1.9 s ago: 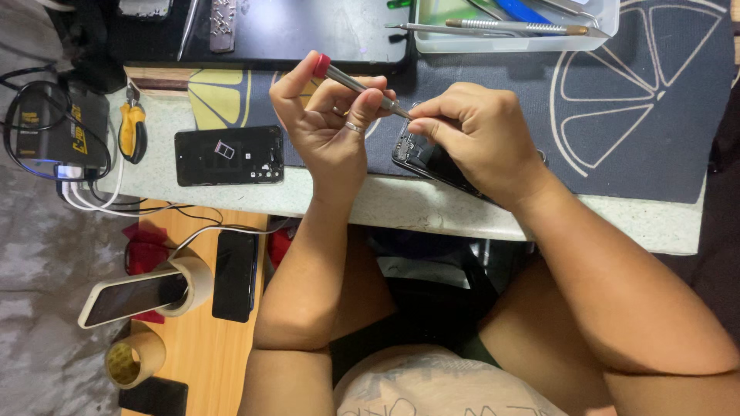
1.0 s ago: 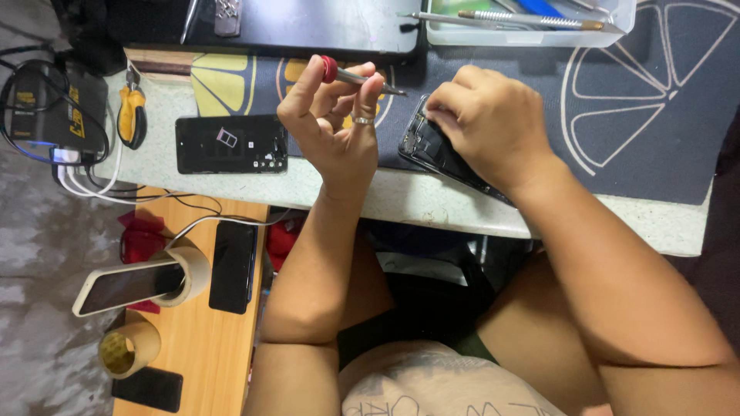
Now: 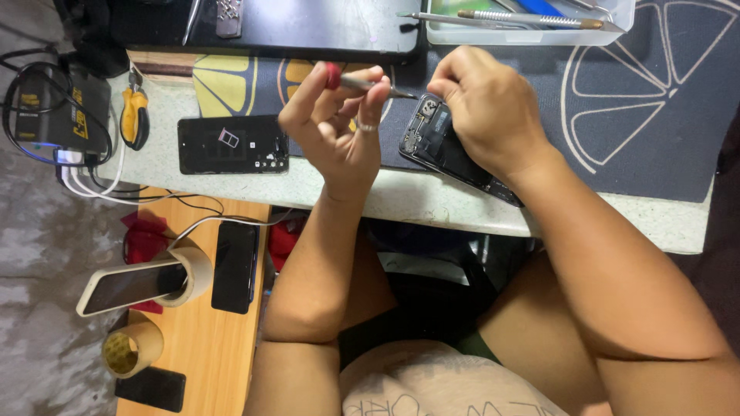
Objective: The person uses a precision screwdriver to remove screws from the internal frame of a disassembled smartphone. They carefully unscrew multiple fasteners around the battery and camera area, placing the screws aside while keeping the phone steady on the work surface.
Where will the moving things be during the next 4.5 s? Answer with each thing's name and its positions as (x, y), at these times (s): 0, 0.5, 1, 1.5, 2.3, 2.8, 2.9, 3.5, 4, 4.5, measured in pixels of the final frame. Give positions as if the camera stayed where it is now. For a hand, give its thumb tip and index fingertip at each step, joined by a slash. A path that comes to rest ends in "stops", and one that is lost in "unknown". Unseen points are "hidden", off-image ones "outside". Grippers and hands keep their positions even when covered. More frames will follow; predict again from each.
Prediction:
precision screwdriver with red cap: (363, 86) (358, 107) (360, 107) (366, 107) (363, 103) (365, 104) (363, 104) (362, 105) (382, 108) (388, 109)
left hand: (380, 92)/(326, 72) (369, 116)/(301, 112) (372, 118)/(306, 111) (382, 115)/(312, 116) (389, 109)/(309, 105) (391, 110)/(311, 104) (388, 111)/(307, 107) (381, 112)/(329, 93) (397, 116)/(357, 92) (399, 117)/(365, 93)
right hand: (432, 78)/(441, 81) (436, 80)/(434, 100) (435, 83)/(434, 103) (442, 76)/(442, 101) (440, 84)/(429, 97) (440, 87)/(430, 96) (441, 82)/(429, 95) (436, 185)/(424, 147) (439, 186)/(420, 140) (437, 186)/(418, 142)

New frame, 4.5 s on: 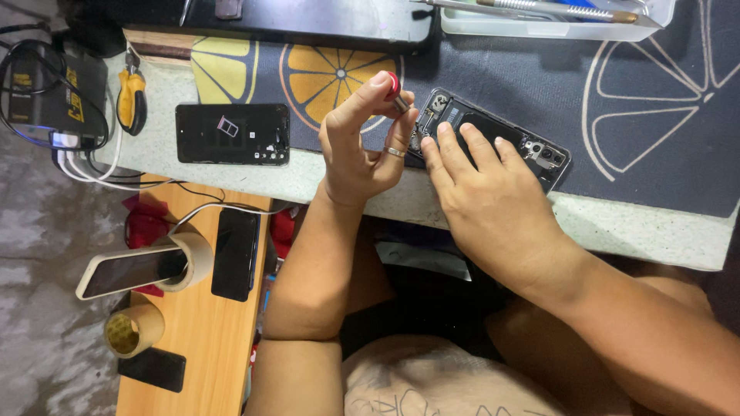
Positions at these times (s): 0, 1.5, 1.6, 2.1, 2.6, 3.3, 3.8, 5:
precision screwdriver with red cap: (399, 101) (411, 96) (418, 97) (417, 102) (412, 93) (410, 95) (416, 99) (419, 105)
left hand: (411, 109)/(375, 83) (422, 85)/(404, 58) (421, 93)/(412, 67) (434, 97)/(408, 68) (423, 87)/(406, 60) (419, 93)/(397, 69) (424, 98)/(405, 72) (436, 112)/(411, 83)
right hand: (448, 185)/(430, 137) (452, 186)/(434, 135) (451, 183)/(437, 134) (450, 187)/(436, 136) (451, 184)/(435, 132) (452, 185)/(434, 132) (451, 185)/(433, 132) (440, 167)/(435, 152)

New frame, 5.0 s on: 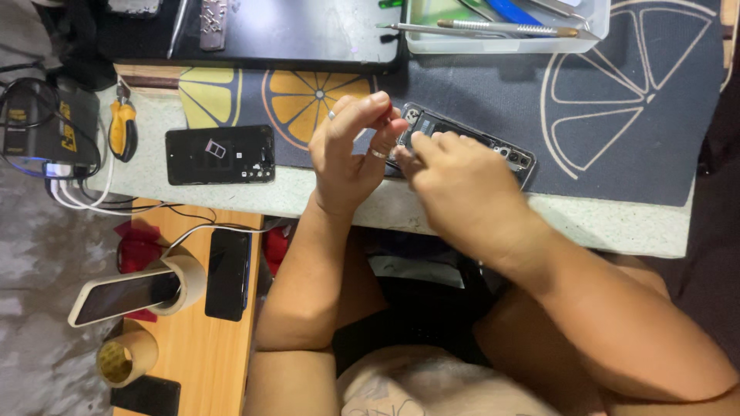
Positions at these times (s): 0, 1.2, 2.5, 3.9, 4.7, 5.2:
precision screwdriver with red cap: (388, 117) (349, 109) (328, 115) (336, 110) (336, 109) (358, 109)
left hand: (406, 123)/(378, 97) (373, 112)/(324, 94) (332, 124)/(264, 122) (359, 117)/(280, 116) (359, 116)/(280, 116) (373, 114)/(321, 94)
right hand: (416, 173)/(411, 161) (406, 115)/(409, 118) (415, 92)/(405, 103) (421, 89)/(411, 96) (424, 87)/(410, 93) (456, 161)/(431, 131)

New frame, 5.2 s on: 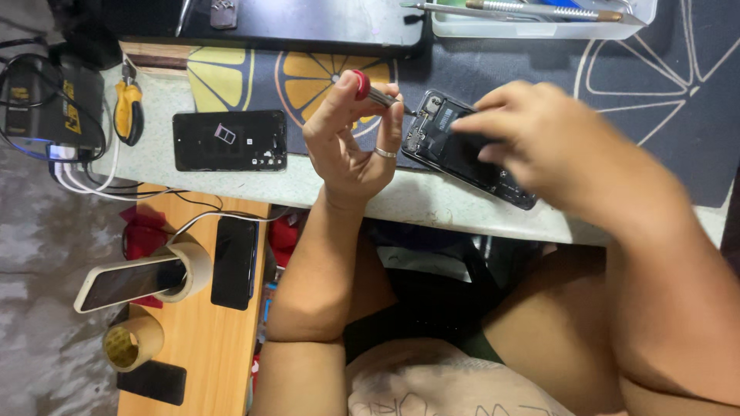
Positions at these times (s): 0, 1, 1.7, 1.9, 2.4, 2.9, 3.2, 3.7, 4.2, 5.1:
precision screwdriver with red cap: (380, 98) (401, 101) (407, 100) (405, 103) (414, 92) (417, 94) (418, 101) (427, 105) (410, 102) (425, 99)
left hand: (395, 103)/(343, 82) (413, 103)/(384, 77) (415, 103)/(393, 76) (429, 109)/(395, 79) (416, 93)/(401, 61) (426, 98)/(410, 68) (426, 102)/(411, 74) (429, 118)/(416, 90) (423, 101)/(401, 74) (424, 103)/(416, 75)
right hand: (480, 156)/(455, 124) (471, 164)/(445, 137) (476, 156)/(456, 143) (453, 139)/(453, 127) (440, 149)/(437, 131) (441, 149)/(440, 132) (442, 152)/(442, 134) (442, 149)/(443, 130) (423, 135)/(440, 126) (421, 130)/(430, 115)

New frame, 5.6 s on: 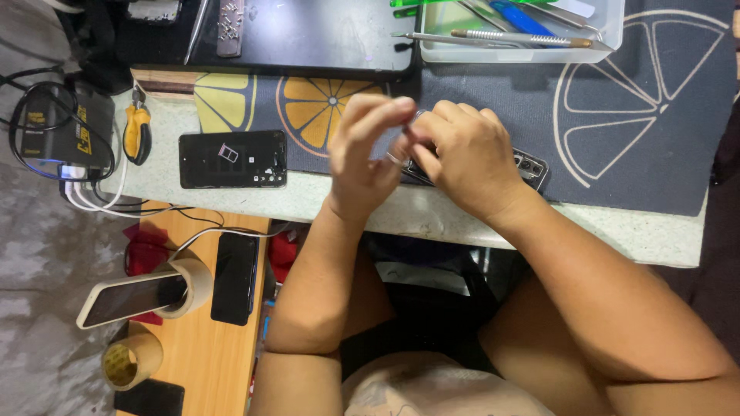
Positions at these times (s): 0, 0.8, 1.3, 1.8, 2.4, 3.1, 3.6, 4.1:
precision screwdriver with red cap: (408, 124) (405, 124) (408, 125) (403, 124) (403, 123) (396, 117) stops
left hand: (417, 130)/(400, 104) (415, 128)/(396, 104) (413, 130)/(396, 107) (411, 127)/(394, 102) (413, 128)/(394, 101) (412, 124)/(387, 93) stops
right hand: (411, 148)/(420, 139) (406, 153)/(415, 131) (404, 147)/(413, 136) (408, 141)/(411, 138) (410, 143)/(420, 139) (409, 144)/(420, 141) (406, 143)/(418, 140) (452, 108)/(447, 101)

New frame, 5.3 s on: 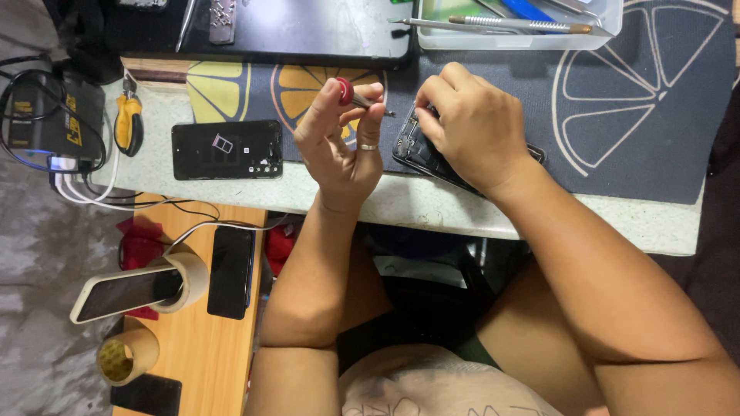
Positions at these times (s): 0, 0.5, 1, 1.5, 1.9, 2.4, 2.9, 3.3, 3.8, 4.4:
precision screwdriver with red cap: (361, 101) (363, 100) (366, 100) (366, 101) (366, 100) (368, 100) (328, 98) (339, 98) (341, 99) (345, 102)
left hand: (378, 110)/(331, 89) (381, 107)/(337, 87) (382, 108)/(338, 83) (383, 109)/(339, 85) (383, 105)/(338, 81) (385, 106)/(334, 80) (331, 104)/(270, 85) (344, 106)/(283, 85) (349, 106)/(287, 81) (352, 107)/(292, 78)
right hand: (416, 111)/(425, 108) (411, 108)/(424, 103) (421, 111)/(426, 104) (416, 101)/(426, 101) (420, 101)/(431, 100) (421, 99)/(437, 99) (436, 97)/(432, 117) (429, 101)/(426, 120) (426, 112)/(421, 129) (413, 129)/(417, 143)

